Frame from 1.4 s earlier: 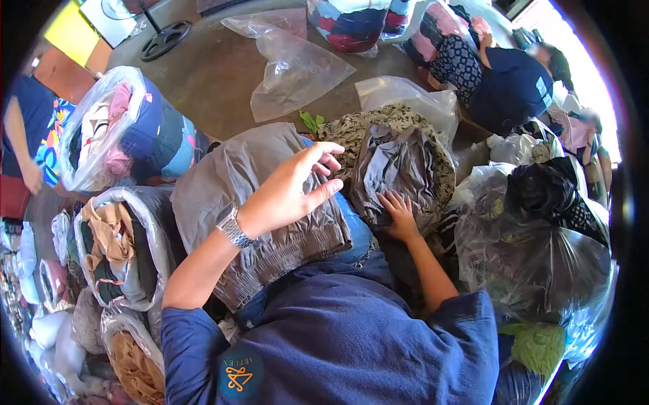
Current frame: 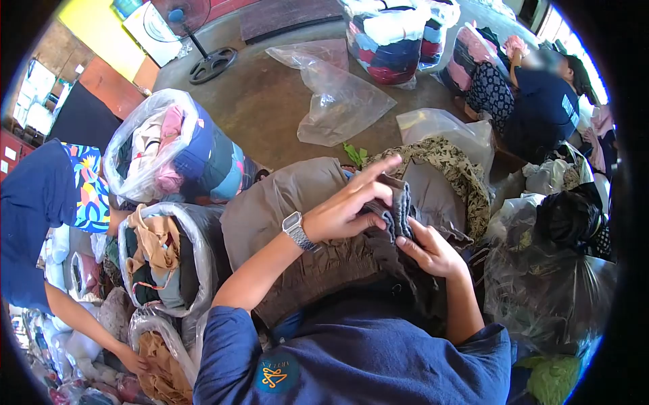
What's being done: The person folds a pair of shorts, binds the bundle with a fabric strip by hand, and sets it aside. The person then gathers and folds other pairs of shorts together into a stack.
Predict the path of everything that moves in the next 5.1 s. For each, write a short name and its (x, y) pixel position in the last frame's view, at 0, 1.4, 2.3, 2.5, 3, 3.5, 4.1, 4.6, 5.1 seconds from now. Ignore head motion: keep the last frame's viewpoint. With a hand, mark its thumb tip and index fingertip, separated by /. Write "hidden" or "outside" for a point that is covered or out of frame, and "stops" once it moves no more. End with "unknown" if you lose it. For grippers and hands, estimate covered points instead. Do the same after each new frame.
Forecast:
stack of gray shorts: (299, 243) (299, 243) (271, 245) (276, 238) (275, 239) (288, 230) (282, 233) (282, 232) (298, 226)
gray elastic-waist shorts: (404, 223) (219, 77) (244, 253) (251, 247) (255, 254) (262, 235) (258, 236) (274, 228) (297, 216)
gray elastic-waist shorts: (436, 197) (436, 197) (436, 197) (436, 197) (436, 197) (436, 197) (436, 197) (436, 197) (420, 205)
left hand: (385, 219)/(389, 202) (137, 106)/(124, 90) (251, 314)/(250, 298) (256, 321)/(253, 300) (247, 307)/(259, 294) (261, 284)/(248, 261) (256, 268)/(241, 268) (220, 262)/(213, 240) (277, 256)/(259, 231)
right hand: (397, 242)/(398, 223) (328, 23)/(277, 8) (309, 303)/(268, 262) (306, 288)/(262, 278) (292, 282)/(267, 263) (310, 243)/(297, 239) (302, 254)/(292, 245) (294, 307)/(262, 275) (401, 253)/(405, 223)

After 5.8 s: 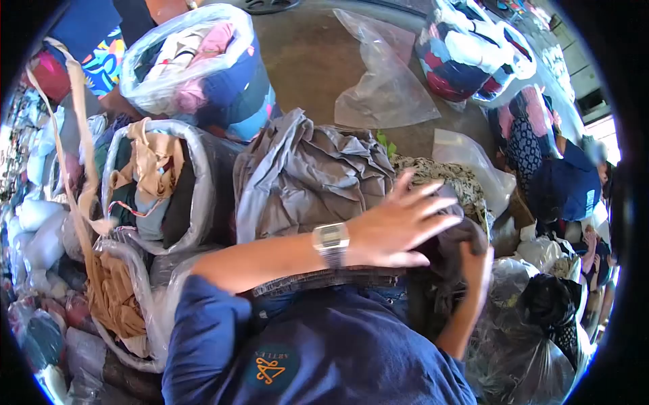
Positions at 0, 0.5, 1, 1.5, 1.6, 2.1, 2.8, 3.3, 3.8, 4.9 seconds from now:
stack of gray shorts: (309, 192) (309, 192) (309, 192) (309, 192) (309, 192) (317, 207) (329, 238) (338, 205) (335, 208) (375, 205)
gray elastic-waist shorts: (451, 241) (480, 192) (362, 167) (319, 205) (319, 204) (315, 187) hidden hidden hidden hidden
tan fabric strip: hidden hidden hidden hidden hidden hidden hidden hidden (142, 163) (129, 165)
left hand: (424, 261)/(455, 216) (509, 180)/(505, 139) (223, 171)/(210, 152) (240, 271)/(250, 242) (230, 258)/(235, 236) (255, 231)/(267, 218) (235, 261)/(268, 261) (263, 178)/(274, 188) (273, 246)/(316, 242) (161, 173)/(159, 174)
right hand: (462, 241)/(466, 224) (483, 236)/(498, 219) (471, 245)/(476, 218) (419, 228)/(407, 207) (429, 212)/(412, 190) (381, 209)/(375, 190) (412, 250)/(407, 238) (426, 188)/(450, 157) (322, 190)/(319, 173) (383, 190)/(385, 157)

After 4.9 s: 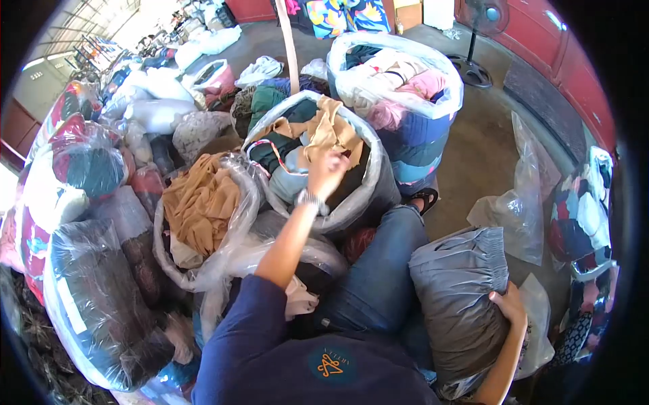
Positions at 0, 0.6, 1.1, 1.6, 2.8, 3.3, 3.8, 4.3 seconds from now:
tan fabric strip: (327, 132) (303, 111) (278, 96) (344, 96) (483, 301) (467, 300) (467, 304) (493, 266)
left hand: (347, 161)/(342, 159) (274, 94)/(279, 90) (249, 50)/(249, 50) (392, 48)/(386, 64) (415, 310)/(403, 321) (410, 319)/(407, 317) (434, 308)/(434, 307) (480, 300)/(483, 308)
right hand: (488, 297)/(498, 274) (481, 320)/(513, 283) (472, 303)/(498, 262) (420, 207)/(478, 118) (520, 275)/(531, 278) (494, 281)/(492, 276) (489, 285)/(491, 279) (467, 291)/(472, 285)

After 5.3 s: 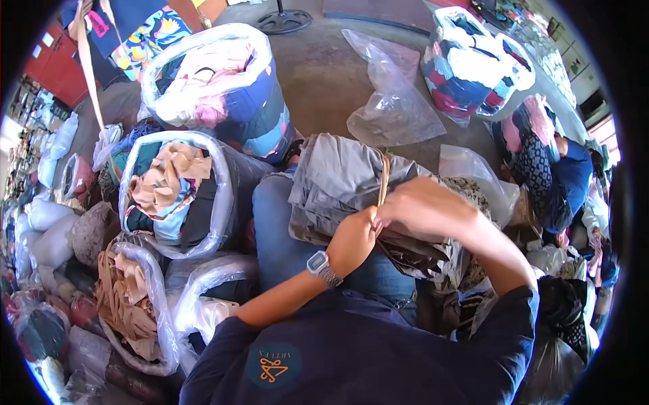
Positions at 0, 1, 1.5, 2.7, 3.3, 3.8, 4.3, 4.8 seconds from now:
stack of gray shorts: (365, 197) (399, 214) (381, 224) (360, 236) (361, 242) (348, 236) (347, 240) (344, 230)
tan fabric strip: (384, 187) (410, 178) (399, 211) (374, 221) (373, 224) (375, 219) (394, 211) hidden
left hand: (378, 223)/(377, 221) (388, 188)/(379, 192) (368, 215)/(358, 216) (348, 227)/(339, 226) (355, 230)/(343, 232) (353, 231)/(351, 229) (375, 211)/(369, 213) (366, 210)/(362, 217)
right hand: (396, 217)/(395, 217) (435, 188)/(444, 171) (440, 233)/(414, 221) (365, 159)/(373, 153) (340, 208)/(331, 160) (314, 193)/(317, 171) (304, 174)/(307, 151) (378, 224)/(372, 206)

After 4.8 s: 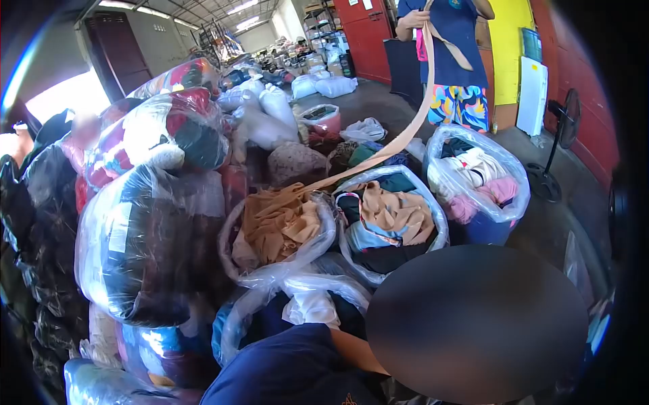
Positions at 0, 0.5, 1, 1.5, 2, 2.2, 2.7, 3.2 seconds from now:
stack of gray shorts: (448, 371) (452, 362) (456, 352) (452, 369) (453, 361) (456, 358) (453, 351) (464, 356)
tan fabric strip: hidden hidden hidden (474, 378) (458, 378) (457, 378) (470, 376) (483, 372)
left hand: (476, 368)/(468, 370) (465, 368)/(468, 361) (477, 367)/(466, 374) (469, 366)/(469, 371) (472, 358)/(468, 368) (469, 362)/(466, 366) (467, 358)/(464, 348) (459, 369)/(454, 356)
right hand: (470, 382)/(480, 369) (468, 378)/(477, 362) (471, 376)/(480, 372) (499, 378)/(500, 368) (470, 381)/(480, 356) (470, 381)/(470, 368) (480, 369)/(475, 374) (498, 365)/(488, 373)

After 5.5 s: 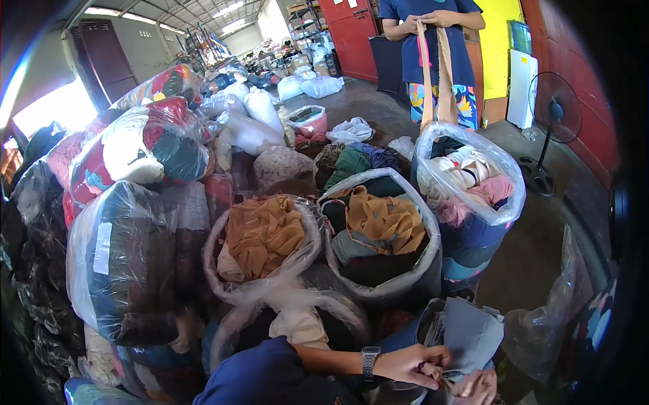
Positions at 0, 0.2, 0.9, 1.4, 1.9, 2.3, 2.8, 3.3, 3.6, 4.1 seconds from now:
stack of gray shorts: (451, 349) (447, 348) (427, 346) (430, 354) (432, 356) (433, 359) (433, 354) stops
tan fabric strip: (436, 374) (437, 362) (424, 358) (418, 338) (426, 352) (422, 348) (416, 355) (413, 353) stops
left hand: (440, 379)/(428, 374) (427, 379)/(422, 374) (420, 353)/(422, 357) (426, 339)/(423, 348) (424, 347)/(424, 349) (423, 339)/(424, 346) (430, 346)/(420, 349) (400, 366)/(404, 361) (405, 346)/(405, 353) (403, 369)/(403, 368)
right hand: (467, 390)/(473, 377) (454, 353)/(444, 359) (434, 362)/(435, 360) (432, 358)/(434, 355) (425, 361)/(429, 361) (421, 365)/(426, 365) (412, 366)/(415, 364) (421, 360)/(423, 363) stops

